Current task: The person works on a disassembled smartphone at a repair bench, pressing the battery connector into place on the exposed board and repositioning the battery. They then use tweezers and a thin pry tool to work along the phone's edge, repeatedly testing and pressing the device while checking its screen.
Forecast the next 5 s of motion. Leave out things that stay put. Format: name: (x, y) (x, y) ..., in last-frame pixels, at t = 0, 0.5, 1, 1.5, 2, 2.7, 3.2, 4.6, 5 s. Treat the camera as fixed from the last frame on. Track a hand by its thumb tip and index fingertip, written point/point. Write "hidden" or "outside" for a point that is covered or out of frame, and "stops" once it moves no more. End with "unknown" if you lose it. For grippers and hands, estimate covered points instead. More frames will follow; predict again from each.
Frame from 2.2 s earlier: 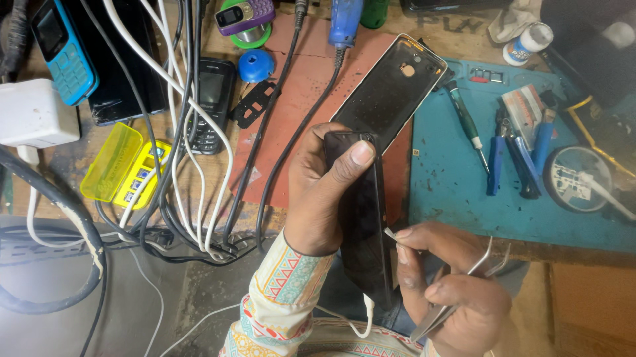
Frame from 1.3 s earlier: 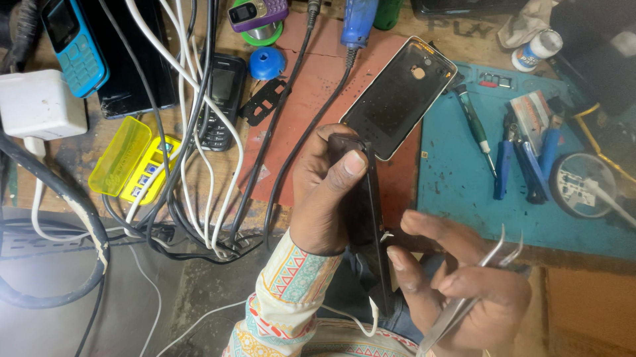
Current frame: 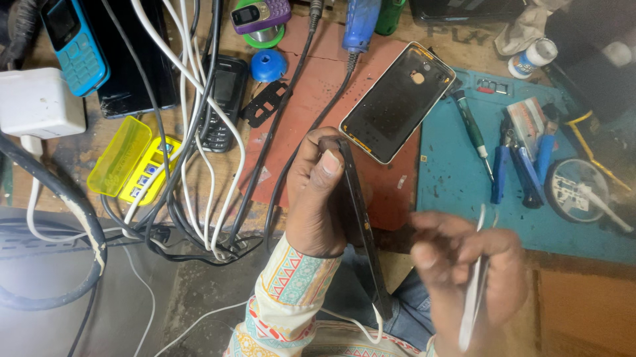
black smartphone with orange battery: (359, 226) (334, 249) (341, 227) (359, 223) (364, 223) (363, 232) (367, 234) (368, 249) (367, 235)
curved metal tweezers: (477, 278) (411, 317) (405, 284) (412, 261) (443, 260) (450, 264) (447, 254) (431, 279) (458, 237)
white charging cable: (376, 340) (354, 336) (335, 332) (351, 333) (369, 335) (380, 324) (389, 325) outside (398, 342)
left hand: (329, 158)/(341, 141) (270, 189)/(332, 158) (305, 163)/(363, 136) (346, 164)/(367, 136) (350, 178)/(364, 169) (349, 198)/(359, 195) (354, 196)/(365, 190) (352, 203)/(370, 202) (350, 184)/(364, 197)
right hand: (420, 243)/(460, 243) (340, 301)/(385, 312) (407, 290)/(410, 264) (398, 257)/(417, 240) (428, 261)/(440, 244) (427, 266)/(434, 257) (423, 255)/(427, 242) (391, 261)/(396, 258) (435, 249)/(445, 228)

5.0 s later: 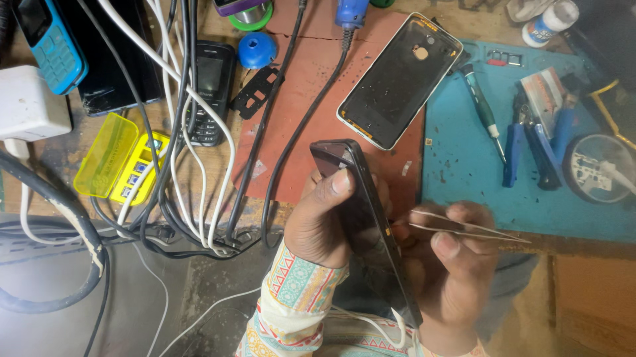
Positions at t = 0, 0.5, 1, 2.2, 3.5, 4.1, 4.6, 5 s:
black smartphone with orange battery: (366, 230) (367, 222) (364, 228) (380, 231) (378, 220) (379, 226) (382, 229) (394, 226)
curved metal tweezers: (465, 228) (470, 229) (498, 221) (535, 236) (522, 209) (534, 221) (544, 225) (623, 196)
white charging cable: (399, 345) (395, 325) (386, 336) (397, 355) (391, 324) (395, 342) (402, 356) outside
left hand: (344, 177)/(361, 189) (344, 166)/(365, 174) (349, 175)/(367, 172) (373, 169)/(385, 164) (370, 158)/(387, 151) (370, 162)/(385, 157) (374, 165)/(388, 157) (378, 168)/(392, 161)
right hand: (440, 241)/(450, 218) (427, 248)/(451, 236) (424, 241)/(464, 217) (440, 234)/(483, 224) (441, 225)/(490, 197) (437, 227)/(492, 218) (442, 229)/(492, 218) (530, 210)/(539, 188)

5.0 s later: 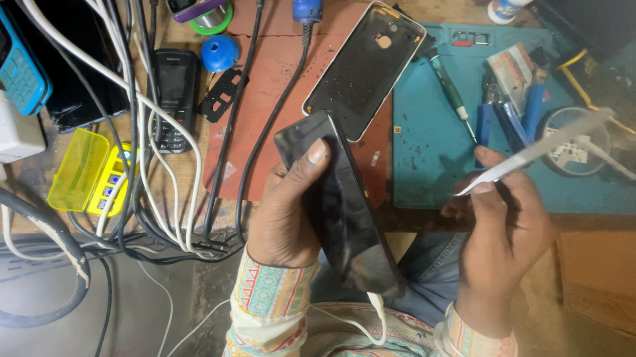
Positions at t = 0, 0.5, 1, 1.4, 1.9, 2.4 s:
black smartphone with orange battery: (340, 204) (328, 260) outside outside (298, 263) (285, 259)
curved metal tweezers: (532, 154) (480, 207) (482, 338) (458, 299) (479, 224) (466, 237)
white charging cable: (380, 341) outside outside outside outside outside
left hand: (317, 150)/(335, 143) (293, 216)/(292, 174) outside/(289, 338) (142, 294)/(286, 304) (194, 186)/(319, 159) (191, 189)/(300, 163)
right hand: (474, 179)/(482, 157) (460, 210)/(473, 192) (461, 305)/(472, 300) (449, 281)/(462, 279) (462, 236)/(474, 235) outside

